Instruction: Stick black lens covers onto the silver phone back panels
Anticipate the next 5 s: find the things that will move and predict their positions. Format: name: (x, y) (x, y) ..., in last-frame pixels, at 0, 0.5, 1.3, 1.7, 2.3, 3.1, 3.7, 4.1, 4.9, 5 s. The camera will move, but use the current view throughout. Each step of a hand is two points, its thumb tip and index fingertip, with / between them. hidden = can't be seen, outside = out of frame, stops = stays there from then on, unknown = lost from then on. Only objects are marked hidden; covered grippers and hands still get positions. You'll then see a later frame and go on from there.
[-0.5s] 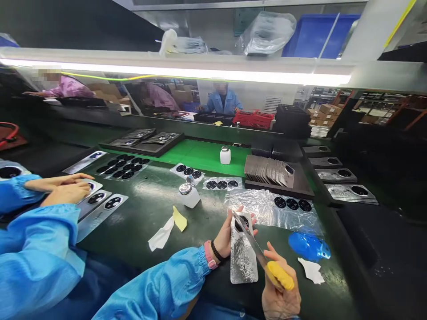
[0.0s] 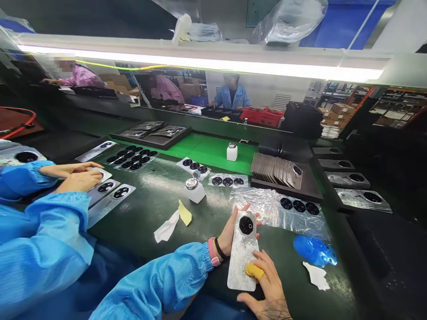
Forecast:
silver phone back panel with black lens cover: (242, 252) (242, 252) (293, 188) (297, 176) hidden hidden hidden hidden hidden hidden
silver phone back panel with black lens cover: (243, 252) (246, 251) (292, 187) (298, 175) hidden hidden hidden hidden hidden hidden
silver phone back panel with black lens cover: (244, 250) (248, 249) (294, 186) (299, 176) stops
silver phone back panel: hidden hidden hidden hidden hidden hidden hidden outside (293, 270) (286, 276)
silver phone back panel: hidden hidden hidden hidden hidden hidden hidden outside (290, 274) (283, 278)
silver phone back panel: hidden hidden hidden hidden hidden hidden hidden outside (289, 276) (282, 279)
left hand: (238, 202)/(249, 203) (243, 208)/(251, 206) (245, 213)/(250, 203) (251, 216)/(257, 212) (255, 222)/(260, 218) (259, 226)/(262, 225) (260, 226)/(262, 225) (263, 232)/(264, 230) (268, 269)/(270, 263) (262, 268)/(263, 262)
right hand: (239, 286)/(245, 263) (242, 270)/(254, 240) (284, 201)/(294, 187) (291, 167)/(296, 166) (346, 234)/(344, 222) (409, 307)/(390, 279) (413, 306)/(397, 293) outside (276, 302)/(258, 297) (272, 304)/(264, 286)

